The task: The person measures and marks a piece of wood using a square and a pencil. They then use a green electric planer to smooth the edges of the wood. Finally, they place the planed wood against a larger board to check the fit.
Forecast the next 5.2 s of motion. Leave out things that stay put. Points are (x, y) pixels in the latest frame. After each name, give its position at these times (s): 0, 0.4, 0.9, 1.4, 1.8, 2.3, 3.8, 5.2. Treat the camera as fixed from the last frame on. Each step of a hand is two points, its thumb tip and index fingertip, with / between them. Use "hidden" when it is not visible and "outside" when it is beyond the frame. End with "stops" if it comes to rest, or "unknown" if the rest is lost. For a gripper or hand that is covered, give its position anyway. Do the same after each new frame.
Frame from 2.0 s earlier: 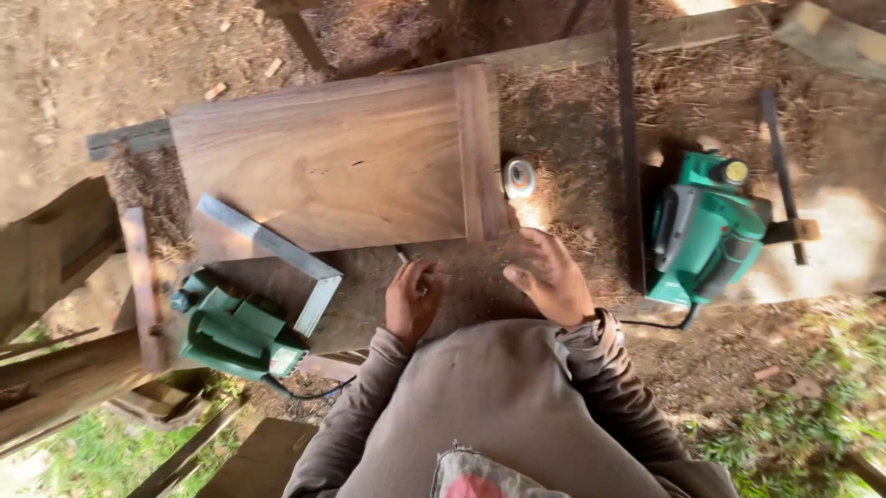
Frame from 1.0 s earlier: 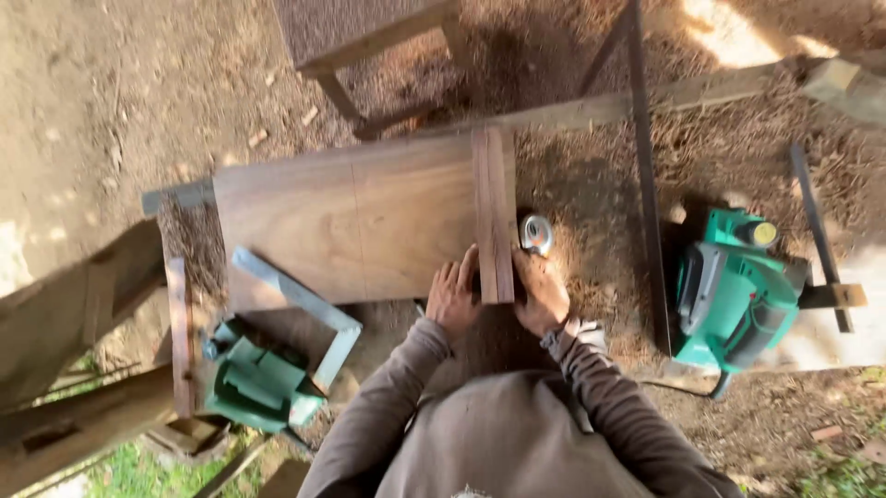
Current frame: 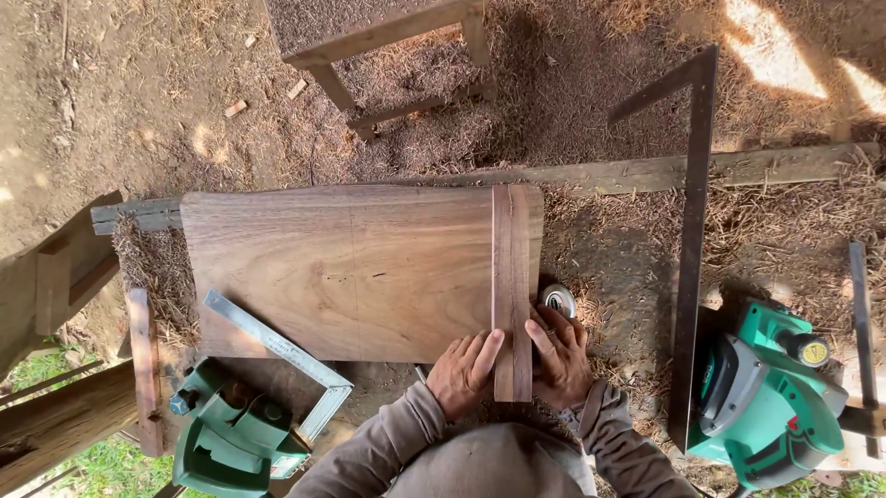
curved dark wood piece (paired layers): (512, 293) (515, 291) (510, 295) (508, 295) (509, 298) (517, 286) (539, 319) (537, 417)
marking pen with black ends: (419, 372) (419, 372) (419, 372) (419, 372) (419, 372) (419, 372) (419, 372) (398, 353)
left hand: (488, 375)/(496, 331) (489, 371)/(498, 328) (493, 370)/(496, 330) (498, 382)/(498, 331) (495, 377)/(496, 328) (495, 340)/(495, 306) (529, 326)/(476, 270) (402, 361)/(402, 356)
right hand: (526, 372)/(530, 321) (524, 369)/(533, 320) (520, 373)/(529, 320) (519, 377)/(530, 321) (522, 377)/(530, 322) (521, 355)/(533, 298) (585, 385)/(596, 336) (511, 397)/(526, 354)

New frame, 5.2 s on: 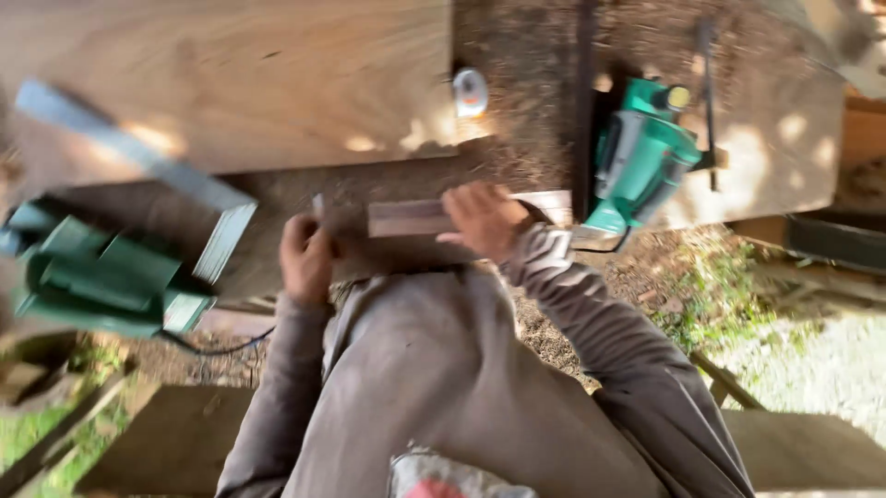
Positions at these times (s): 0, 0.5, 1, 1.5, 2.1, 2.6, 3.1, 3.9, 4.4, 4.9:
curved dark wood piece (paired layers): (464, 217) (464, 228) (474, 233) (481, 233) (486, 236) stops
marking pen with black ends: (318, 212) (344, 222) (368, 232) (380, 230) (382, 228) (383, 228) (385, 229) (381, 236) (380, 264) (389, 262)
left hand: (325, 225)/(325, 221) (322, 230)/(349, 238) (388, 232)/(389, 228) (399, 231)/(399, 229) (399, 229)/(399, 228) (402, 232)/(402, 230) (401, 238)/(402, 235) (400, 245)/(401, 242) (397, 257)/(393, 251) (399, 255)/(397, 249)
right hand: (441, 241)/(451, 193) (443, 251)/(442, 212) (458, 253)/(470, 213) (463, 257)/(475, 217) (467, 258)/(479, 216) (469, 258)/(480, 219) (471, 256)/(482, 214) (472, 252)/(481, 211) stops

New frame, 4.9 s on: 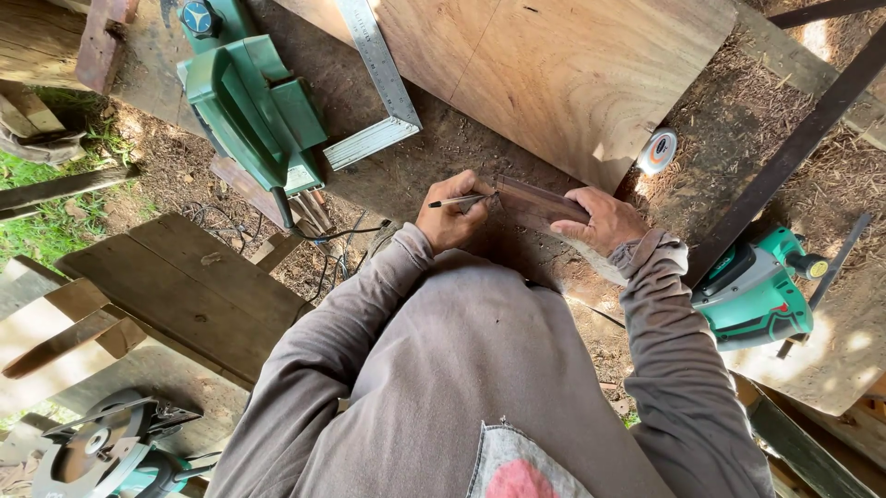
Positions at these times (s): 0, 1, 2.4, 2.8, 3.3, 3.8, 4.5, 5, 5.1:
curved dark wood piece (paired layers): (566, 221) (565, 222) (566, 218) (561, 224) (559, 225) (558, 223) (559, 221) (566, 176) (567, 159)
marking pen with black ends: (461, 201) (462, 198) (459, 193) (464, 192) (464, 191) (462, 188) (456, 185) (443, 102) (443, 102)
left hand: (485, 202)/(485, 194) (483, 200)/(487, 194) (484, 198)/(484, 192) (489, 194)/(488, 189) (484, 195)/(485, 188) (481, 193)/(484, 186) (474, 194)/(477, 188) (468, 180)/(442, 179) (508, 204)/(488, 173)
right hand: (553, 227)/(569, 198) (553, 227)/(570, 199) (555, 226)/(571, 198) (550, 225)/(564, 207) (548, 226)/(559, 207) (547, 224)/(558, 205) (548, 221)/(558, 204) (585, 170)/(571, 152) (600, 138)/(579, 123)

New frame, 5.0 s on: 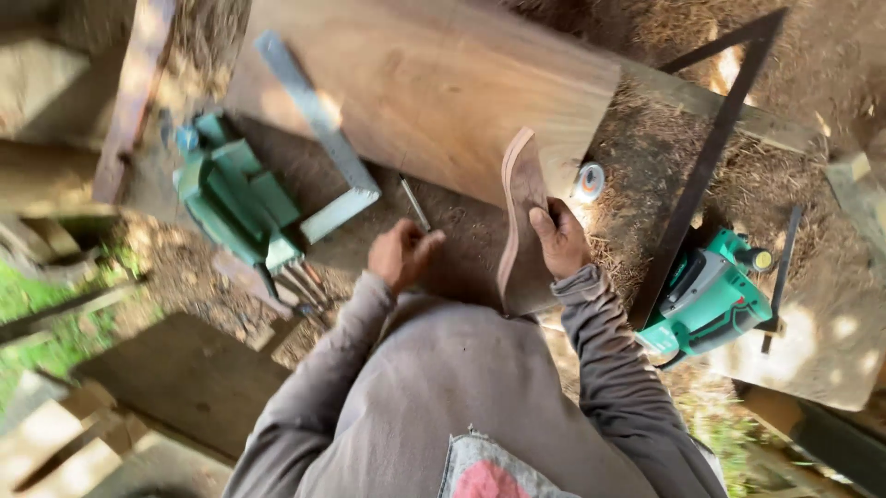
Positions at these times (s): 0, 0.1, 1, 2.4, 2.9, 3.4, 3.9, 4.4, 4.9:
curved dark wood piece (paired layers): (525, 221) (522, 207) (551, 67) (553, 53) (552, 44) (552, 60) (552, 54) (545, 56) (540, 58)
left hand: (441, 238)/(421, 240) (473, 252)/(456, 229) (536, 125)/(503, 106) (541, 116)/(509, 88) (541, 117)/(509, 93) (544, 122)/(521, 93) (547, 118)/(529, 89) (541, 121)/(518, 92) (537, 125)/(512, 96)
right hand: (536, 213)/(528, 200) (543, 185)/(529, 176) (531, 156)/(539, 127) (518, 168)/(542, 135) (516, 170)/(554, 110) (504, 181)/(539, 117) (508, 166)/(532, 120) stops

